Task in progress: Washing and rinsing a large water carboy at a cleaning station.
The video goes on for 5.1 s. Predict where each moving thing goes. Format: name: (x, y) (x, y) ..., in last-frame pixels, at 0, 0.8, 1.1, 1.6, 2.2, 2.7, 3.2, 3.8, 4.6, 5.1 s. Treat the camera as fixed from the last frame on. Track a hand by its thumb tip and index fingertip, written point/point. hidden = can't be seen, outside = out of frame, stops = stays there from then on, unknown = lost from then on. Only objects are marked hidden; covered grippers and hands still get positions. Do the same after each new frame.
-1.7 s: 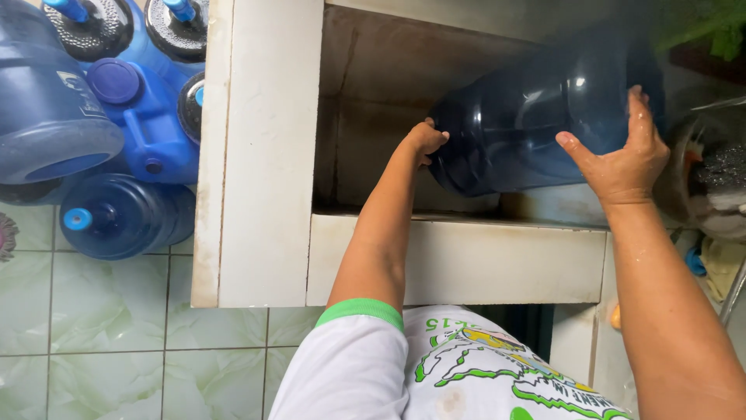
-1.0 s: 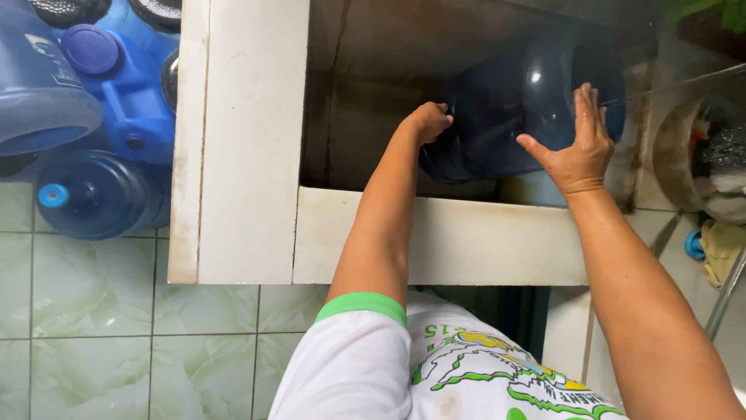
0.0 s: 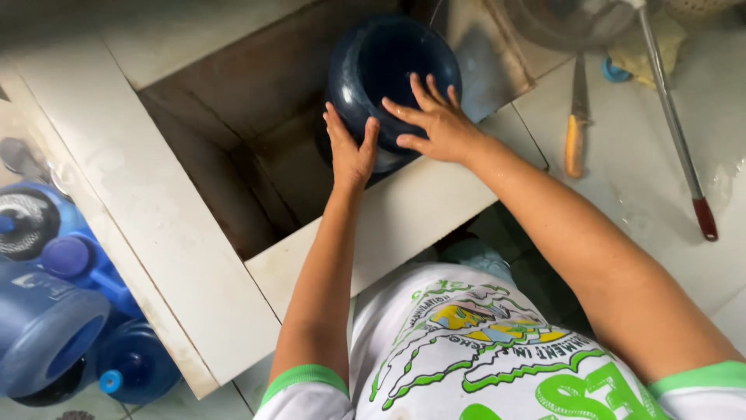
blue water carboy with black shoulder: (390, 91) (383, 75) (374, 87) (386, 82) (362, 107) (375, 94) (372, 112) (375, 102) (365, 127) (354, 99)
left hand: (377, 121)/(327, 103) (357, 100)/(332, 75) (360, 86)/(341, 61) (350, 89)/(337, 61) (349, 84)/(314, 52) (351, 81)/(321, 53) (349, 89)/(321, 55) (357, 98)/(334, 63) (299, 83)/(295, 71) (277, 93)/(292, 77)
right hand: (399, 144)/(384, 103) (374, 144)/(371, 81) (384, 156)/(369, 93) (362, 159)/(368, 88) (363, 165)/(353, 105) (358, 154)/(358, 85) (384, 147)/(377, 91) (357, 162)/(363, 99) (372, 182)/(373, 110) (383, 115)/(401, 66)

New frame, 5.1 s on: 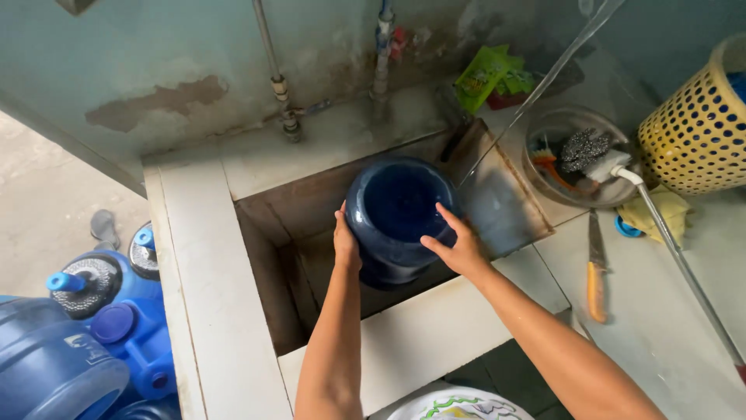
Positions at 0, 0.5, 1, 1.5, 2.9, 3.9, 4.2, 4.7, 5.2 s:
blue water carboy with black shoulder: (400, 219) (419, 166) (443, 171) (439, 217) (333, 205) outside outside outside outside
left hand: (337, 209)/(349, 197) (328, 189)/(347, 184) (318, 171)/(342, 170) (292, 208)/(321, 196) (187, 183)/(247, 166) outside/(522, 347) outside outside unknown
right hand: (425, 235)/(441, 199) (528, 156)/(485, 136) (576, 171)/(526, 138) (604, 185)/(524, 145) (489, 239)/(453, 183) outside outside outside unknown

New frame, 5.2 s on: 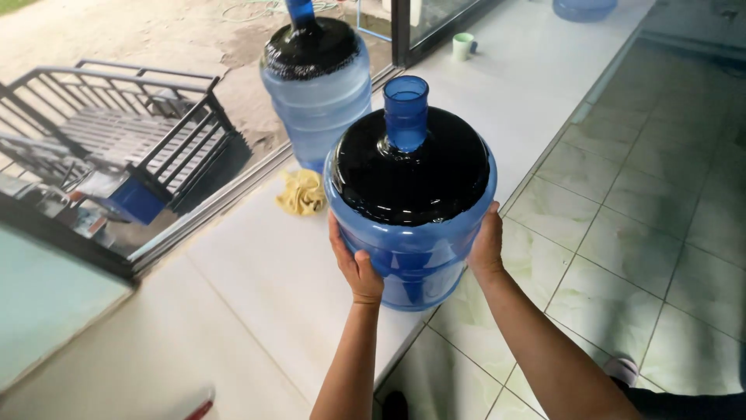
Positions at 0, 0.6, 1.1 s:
blue water carboy with black shoulder: (410, 208) (429, 120) (416, 95)
left hand: (360, 253)/(332, 212) (375, 131)/(361, 113) (377, 129)/(360, 132)
right hand: (500, 205)/(471, 193) (497, 112)/(479, 107) (452, 123)/(459, 127)

